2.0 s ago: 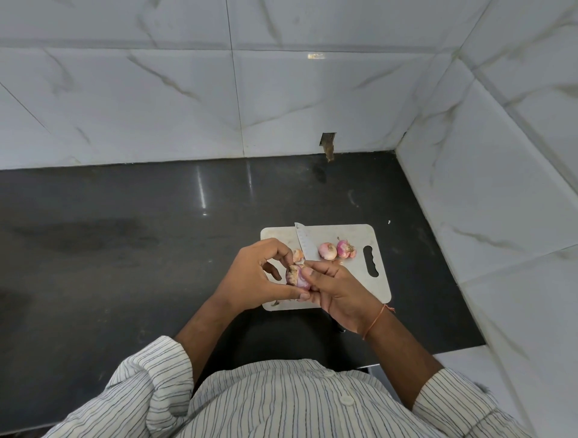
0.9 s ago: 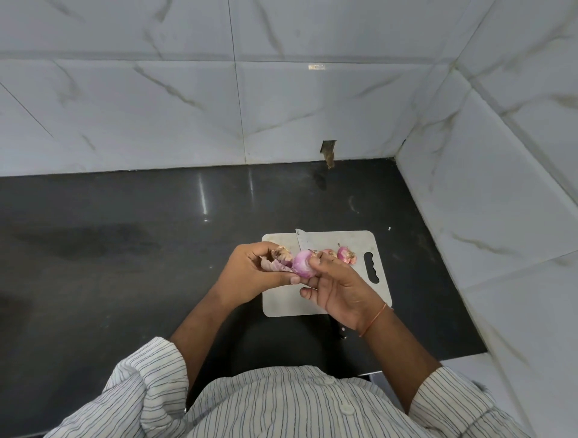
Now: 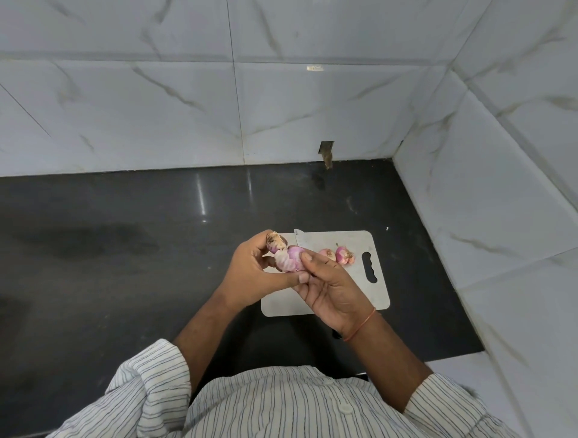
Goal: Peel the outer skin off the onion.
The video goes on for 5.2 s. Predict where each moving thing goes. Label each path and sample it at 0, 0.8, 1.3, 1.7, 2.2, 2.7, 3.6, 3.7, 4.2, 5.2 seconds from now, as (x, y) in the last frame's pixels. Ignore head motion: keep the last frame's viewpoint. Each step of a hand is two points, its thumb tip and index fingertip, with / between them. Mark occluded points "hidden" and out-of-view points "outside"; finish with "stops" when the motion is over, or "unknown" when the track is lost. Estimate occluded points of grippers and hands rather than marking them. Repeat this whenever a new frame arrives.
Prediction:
small pink onion: (296, 259) (299, 250) (293, 251) (289, 256) (281, 259) (282, 262) (279, 262) (280, 260) (280, 252) (287, 252)
left hand: (305, 275)/(284, 257) (291, 256)/(290, 246) (287, 256)/(295, 245) (287, 250)/(293, 252) (283, 265)/(284, 250) (284, 267)/(287, 258) (277, 267)/(283, 257) (278, 267)/(284, 252) (285, 255)/(285, 237) (273, 246)/(285, 242)
right hand: (297, 252)/(284, 250) (296, 262)/(297, 238) (296, 259)/(296, 237) (294, 261)/(290, 242) (286, 264)/(282, 245) (286, 262)/(283, 246) (290, 247)/(285, 244) (288, 245)/(283, 240) (276, 256)/(278, 244) (278, 258)/(280, 243)

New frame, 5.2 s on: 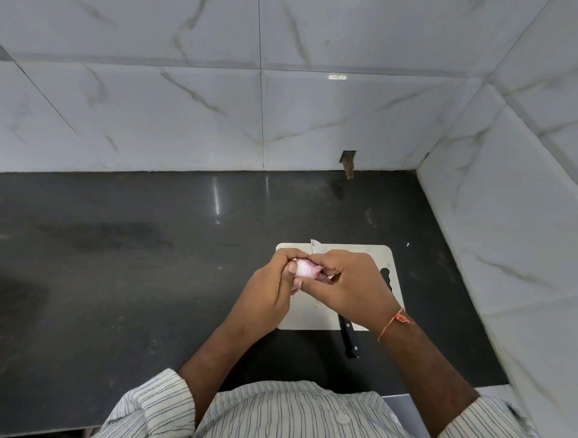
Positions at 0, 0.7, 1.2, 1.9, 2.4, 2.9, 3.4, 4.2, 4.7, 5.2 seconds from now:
small pink onion: (306, 269) (303, 271) (304, 272) (308, 274) (308, 279) (307, 275) (304, 277) (304, 278) (301, 277) (292, 267)
left hand: (292, 262)/(304, 258) (289, 260)/(295, 257) (291, 263)/(305, 269) (294, 271)/(305, 263) (298, 286)/(307, 268) (295, 271)/(305, 267) (293, 269)/(302, 268) (297, 265)/(303, 267) (289, 256)/(295, 267) (272, 245)/(279, 257)
right hand: (297, 276)/(299, 259) (296, 278)/(299, 255) (295, 278)/(300, 255) (296, 280)/(300, 270) (298, 284)/(301, 278) (299, 284)/(298, 263) (299, 281)/(296, 264) (292, 287)/(292, 279) (294, 284)/(291, 265) (286, 278)/(296, 251)

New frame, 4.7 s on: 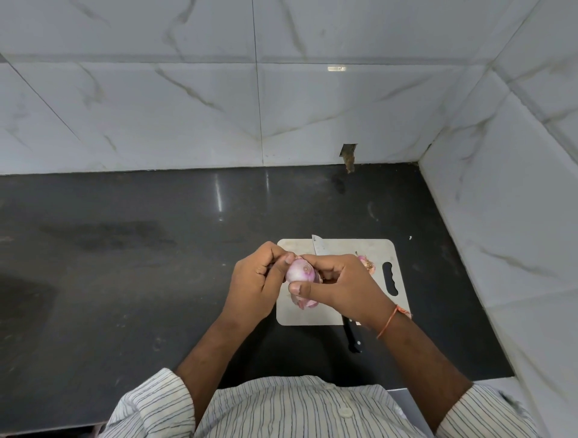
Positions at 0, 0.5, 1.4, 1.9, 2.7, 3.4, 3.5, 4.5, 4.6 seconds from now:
small pink onion: (301, 273) (293, 264) (287, 274) (275, 277) (259, 272) (267, 285) (273, 271) (265, 271) (264, 270)
left hand: (289, 253)/(295, 263) (271, 242)/(279, 254) (250, 252)/(271, 267) (266, 267)/(258, 261) (243, 269)/(257, 284) (230, 268)/(226, 256) (226, 272)/(221, 256) (253, 267)/(267, 262) (253, 268)/(265, 260)
right hand: (294, 281)/(291, 262) (287, 275)/(296, 247) (289, 282)/(277, 263) (267, 284)/(264, 264) (255, 280)/(256, 262) (260, 289)/(265, 281) (268, 274)/(273, 265) (266, 283)/(270, 257) (266, 283)/(273, 252)

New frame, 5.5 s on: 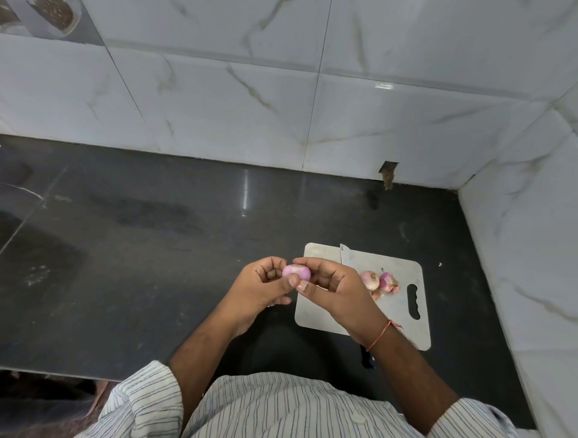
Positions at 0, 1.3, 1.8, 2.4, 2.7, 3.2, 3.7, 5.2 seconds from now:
small pink onion: (296, 273) (299, 278) (297, 283) (295, 282) (297, 279) (304, 272) (323, 272) (297, 273)
strip of pink onion skin: hidden (269, 258) (253, 239) stops
left hand: (301, 272)/(296, 274) (307, 279)/(304, 277) (303, 282)/(303, 285) (307, 289)/(293, 290) (306, 283)/(302, 282) (287, 262)/(289, 276) (280, 295)/(285, 273) (310, 270)/(304, 282)
right hand: (301, 281)/(299, 261) (297, 285)/(297, 268) (295, 291)/(294, 271) (292, 288)/(292, 269) (293, 283)/(293, 271) (300, 276)/(297, 267) (317, 277)/(320, 264) (298, 279)/(298, 263)

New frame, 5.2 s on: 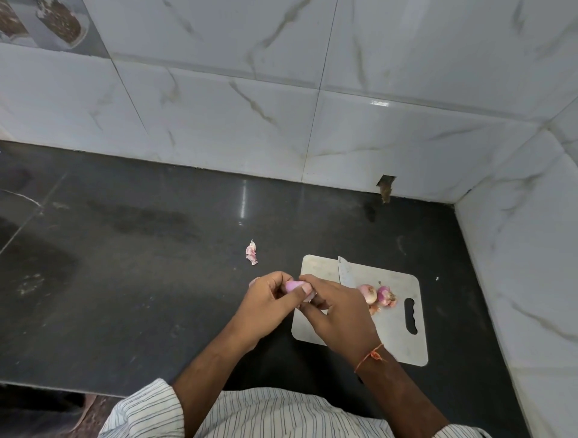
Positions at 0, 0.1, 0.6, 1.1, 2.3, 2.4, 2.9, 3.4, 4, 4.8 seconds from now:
small pink onion: (295, 287) (296, 289) (299, 284) (316, 282) (304, 291) (304, 292) (324, 276) (323, 284) (325, 298) (334, 310)
pile of pink onion peels: (282, 296) (282, 296) (282, 296) (282, 296) (282, 296) (282, 296) (282, 296) (282, 296) (281, 278) (274, 275)
left hand: (309, 284)/(302, 296) (307, 283)/(299, 296) (287, 278)/(288, 286) (293, 282)/(285, 291) (304, 292)/(300, 289) (303, 291)/(299, 291) (288, 285)/(287, 281) (256, 281)/(245, 258) (286, 313)/(269, 246) (275, 277)/(274, 274)
right hand: (296, 293)/(296, 277) (296, 293)/(297, 278) (293, 293)/(298, 281) (311, 284)/(315, 278) (298, 299)/(301, 277) (299, 300)/(300, 278) (317, 283)/(321, 265) (317, 289)/(321, 271) (321, 302)/(325, 292) (333, 312)/(334, 302)

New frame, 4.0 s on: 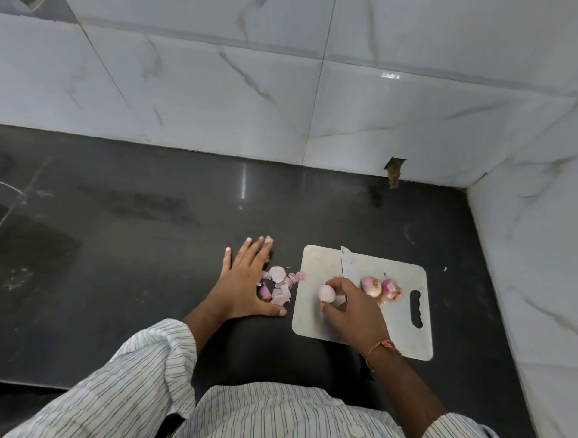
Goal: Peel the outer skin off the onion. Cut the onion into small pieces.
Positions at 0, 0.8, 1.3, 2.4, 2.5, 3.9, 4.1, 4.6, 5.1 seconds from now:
small pink onion: (327, 294) (336, 304) (337, 304) (411, 278) (411, 277) (415, 288) stops
black-handled kitchen knife: (350, 271) (350, 271) (350, 271) (350, 271) (350, 271) (371, 313) (394, 321) (402, 332) (396, 333)
pile of pink onion peels: (278, 285) (272, 273) (271, 281) (254, 269) stops
left hand: (285, 309)/(268, 237) (274, 271)/(273, 266) (281, 296)/(284, 266) (343, 287)/(342, 277) (341, 284)/(341, 279) (299, 272)/(299, 258) (351, 308)/(351, 280) (335, 289)/(339, 290) (309, 284)/(313, 274)
right hand: (322, 298)/(327, 287) (335, 306)/(336, 296) (333, 309)/(336, 292) (414, 289)/(410, 270) (413, 290)/(411, 267) (367, 341)/(369, 326) (386, 351)/(392, 335) (389, 363)/(395, 349) (383, 362)/(389, 347)

